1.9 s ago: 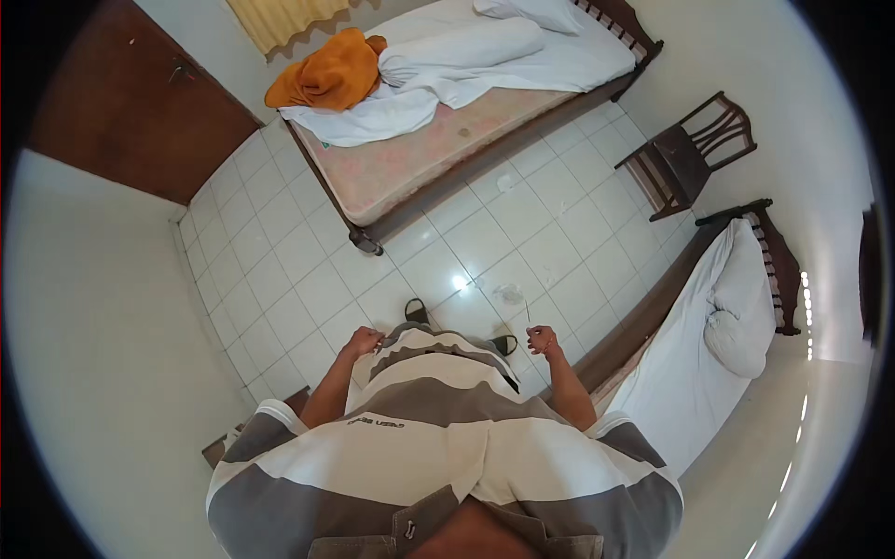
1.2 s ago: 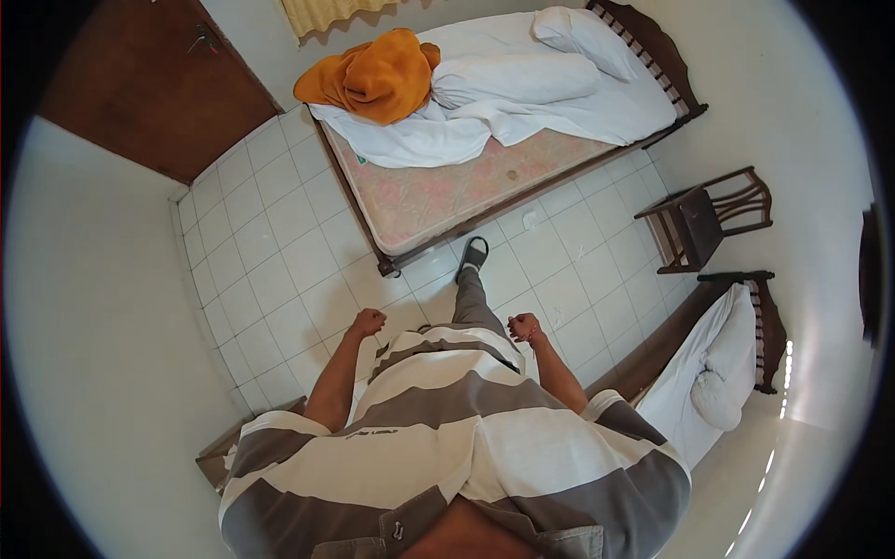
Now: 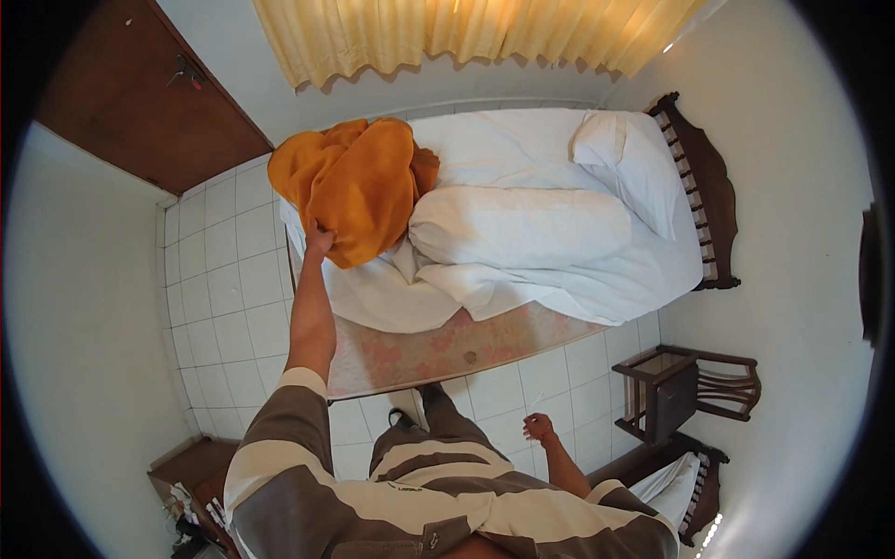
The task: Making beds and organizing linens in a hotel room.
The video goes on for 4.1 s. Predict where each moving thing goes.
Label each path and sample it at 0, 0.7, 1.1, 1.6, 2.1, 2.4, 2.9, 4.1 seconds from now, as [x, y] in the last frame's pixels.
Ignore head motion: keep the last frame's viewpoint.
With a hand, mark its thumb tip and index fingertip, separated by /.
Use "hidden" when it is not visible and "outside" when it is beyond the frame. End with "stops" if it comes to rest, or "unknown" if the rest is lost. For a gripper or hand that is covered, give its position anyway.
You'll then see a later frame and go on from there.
orange fleece blanket: [354, 186] [337, 242] [307, 274] [313, 317] [339, 322] [345, 326] [411, 246] [436, 287]
left hand: [335, 227]/[317, 214] [374, 344]/[374, 335] [343, 368]/[349, 356] [308, 299]/[307, 305] [303, 325]/[308, 314] [283, 310]/[280, 288] [87, 89]/[77, 73] [86, 272]/[63, 239]
right hand: [524, 419]/[524, 421] [431, 326]/[430, 297] [389, 321]/[378, 313] [398, 402]/[389, 399] [478, 397]/[480, 382] [501, 365]/[505, 351] [618, 132]/[632, 111] [684, 65]/[676, 42]

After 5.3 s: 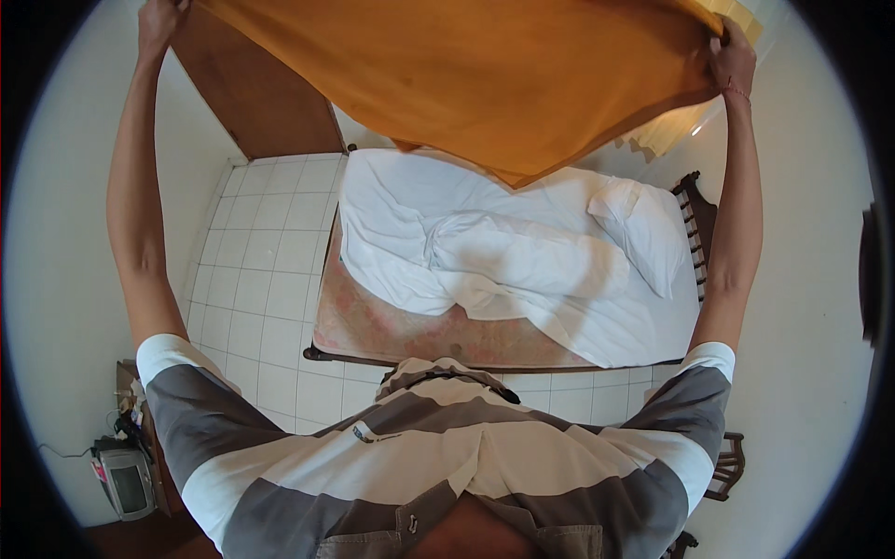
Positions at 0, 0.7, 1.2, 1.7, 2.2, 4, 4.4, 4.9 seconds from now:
orange fleece blanket: [475, 77] [463, 263] [466, 255] [465, 266] [463, 258] [466, 294] stops
left hand: outside [285, 219]/[286, 217] [383, 274]/[368, 258] [394, 284]/[382, 276] [404, 273]/[396, 282] [329, 388]/[335, 383] unknown
right hand: [714, 31]/[717, 13] [583, 274]/[582, 277] [518, 290]/[544, 290] [597, 388]/[596, 386] [591, 398]/[590, 398] [547, 371]/[537, 366] [530, 379]/[531, 365] [488, 383]/[487, 373]

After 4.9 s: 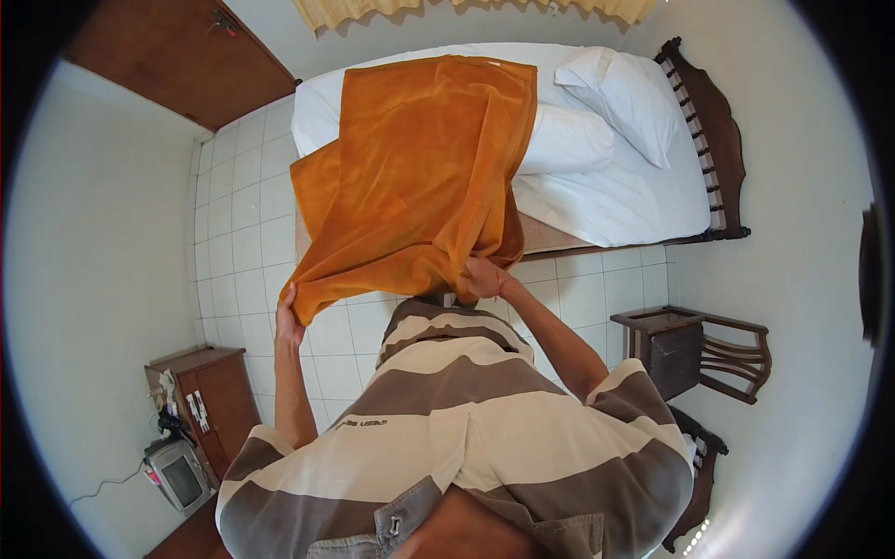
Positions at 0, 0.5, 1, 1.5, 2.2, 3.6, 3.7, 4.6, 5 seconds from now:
left hand: [290, 283]/[303, 276] [291, 285]/[303, 278] [291, 302]/[301, 294] [289, 298]/[299, 291] [258, 286]/[274, 279] [261, 293]/[273, 289] [260, 298]/[273, 292] [257, 307]/[271, 297] [222, 279]/[235, 267]
right hand: [459, 275]/[457, 265] [452, 257]/[451, 253] [473, 281]/[487, 261] [451, 276]/[460, 273] [564, 246]/[572, 229] [537, 256]/[544, 246] [534, 263]/[540, 261] [598, 230]/[597, 246] [604, 222]/[603, 223]

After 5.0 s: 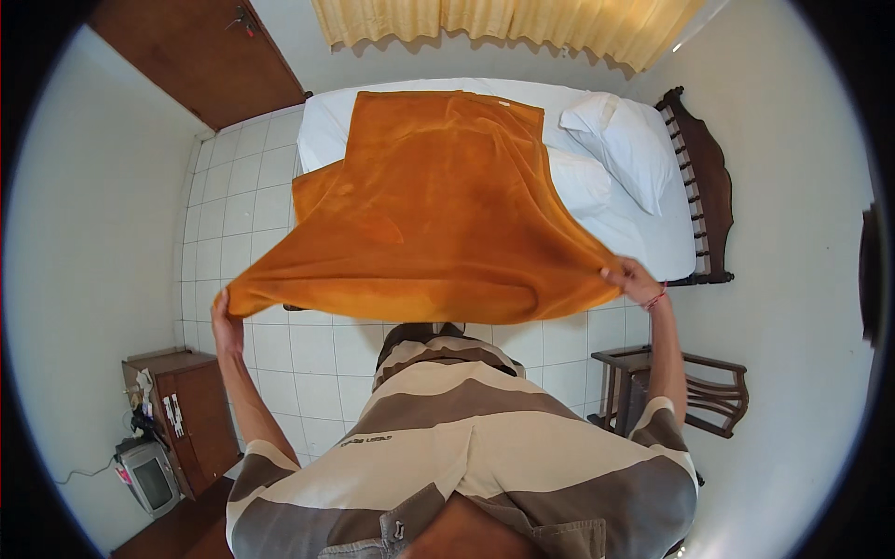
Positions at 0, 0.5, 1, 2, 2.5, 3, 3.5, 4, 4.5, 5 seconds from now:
orange fleece blanket: [434, 217] [410, 177] [375, 67] outside [370, 4] outside [377, 15] [418, 234] [416, 226] [404, 153]
left hand: [221, 291]/[235, 280] [222, 244]/[236, 230] [172, 27]/[190, 32] unknown
right hand: [602, 271]/[601, 270] [637, 98]/[637, 108] outside unknown

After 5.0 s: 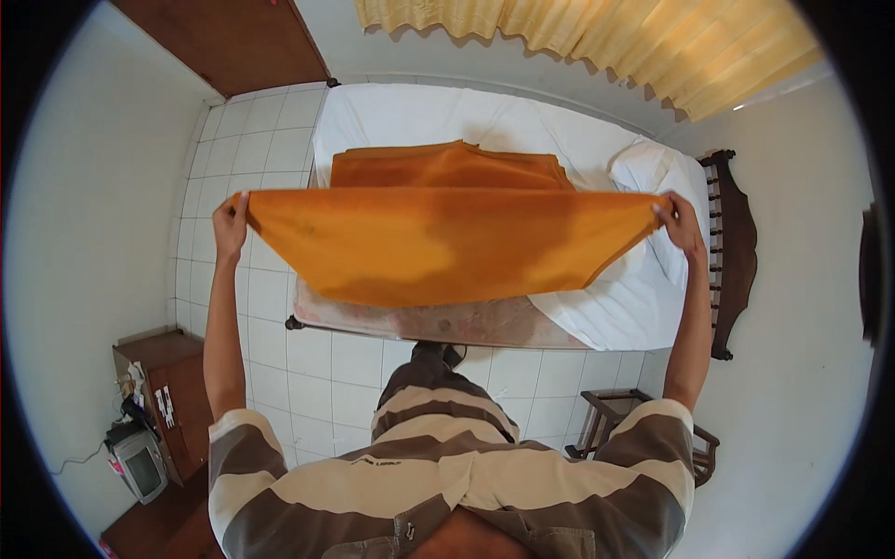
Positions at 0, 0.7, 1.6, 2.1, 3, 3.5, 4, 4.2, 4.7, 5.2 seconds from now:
orange fleece blanket: [450, 231] [459, 200] [455, 209] [452, 207] [450, 211] [457, 215] [457, 209] [454, 178] [578, 217] [608, 452]
left hand: [246, 192]/[250, 204] [314, 137]/[307, 146] [355, 263]/[337, 257] [350, 266]/[337, 256] [303, 267]/[312, 266] [338, 270]/[338, 280] [311, 228]/[314, 223] [281, 145]/[287, 140] [281, 9]/[300, 4] [628, 251]/[627, 250]
right hand: [656, 206]/[658, 208] [591, 122]/[592, 121] [572, 266]/[582, 275] [572, 272]/[584, 275] [587, 268]/[594, 271] [580, 266]/[585, 280] [598, 242]/[595, 247] [635, 187]/[626, 195] [745, 350]/[737, 341] [623, 539]/[624, 532]

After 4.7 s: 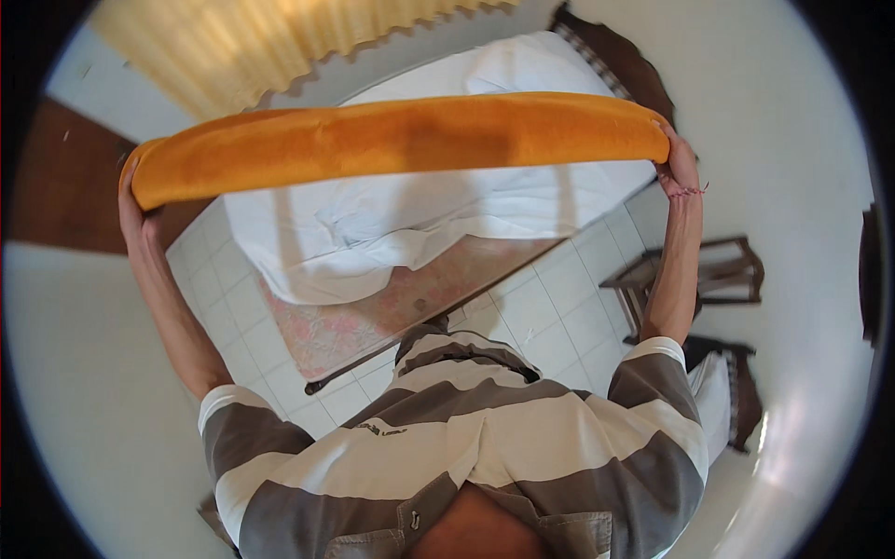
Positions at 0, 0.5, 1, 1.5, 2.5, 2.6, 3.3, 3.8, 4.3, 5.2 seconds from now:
orange fleece blanket: [399, 137] [620, 306] [655, 349] [673, 328] [678, 300] [668, 291] [668, 291] [668, 291] [668, 291] hidden
left hand: [135, 165]/[144, 154] [471, 128]/[476, 129] [623, 206]/[624, 212] [648, 211]/[650, 215] [674, 195]/[668, 196] [674, 218]/[667, 207] [635, 318]/[626, 313] [496, 395]/[492, 393] [499, 446]/[498, 446] [450, 431]/[453, 432]
right hand: [657, 120]/[644, 120] [717, 380]/[713, 373] [690, 439]/[690, 434] [700, 413]/[697, 407] [712, 354]/[713, 355] [701, 353]/[701, 351] [655, 324]/[651, 324] [603, 324]/[598, 322] [561, 318]/[556, 317] [383, 225]/[374, 219]

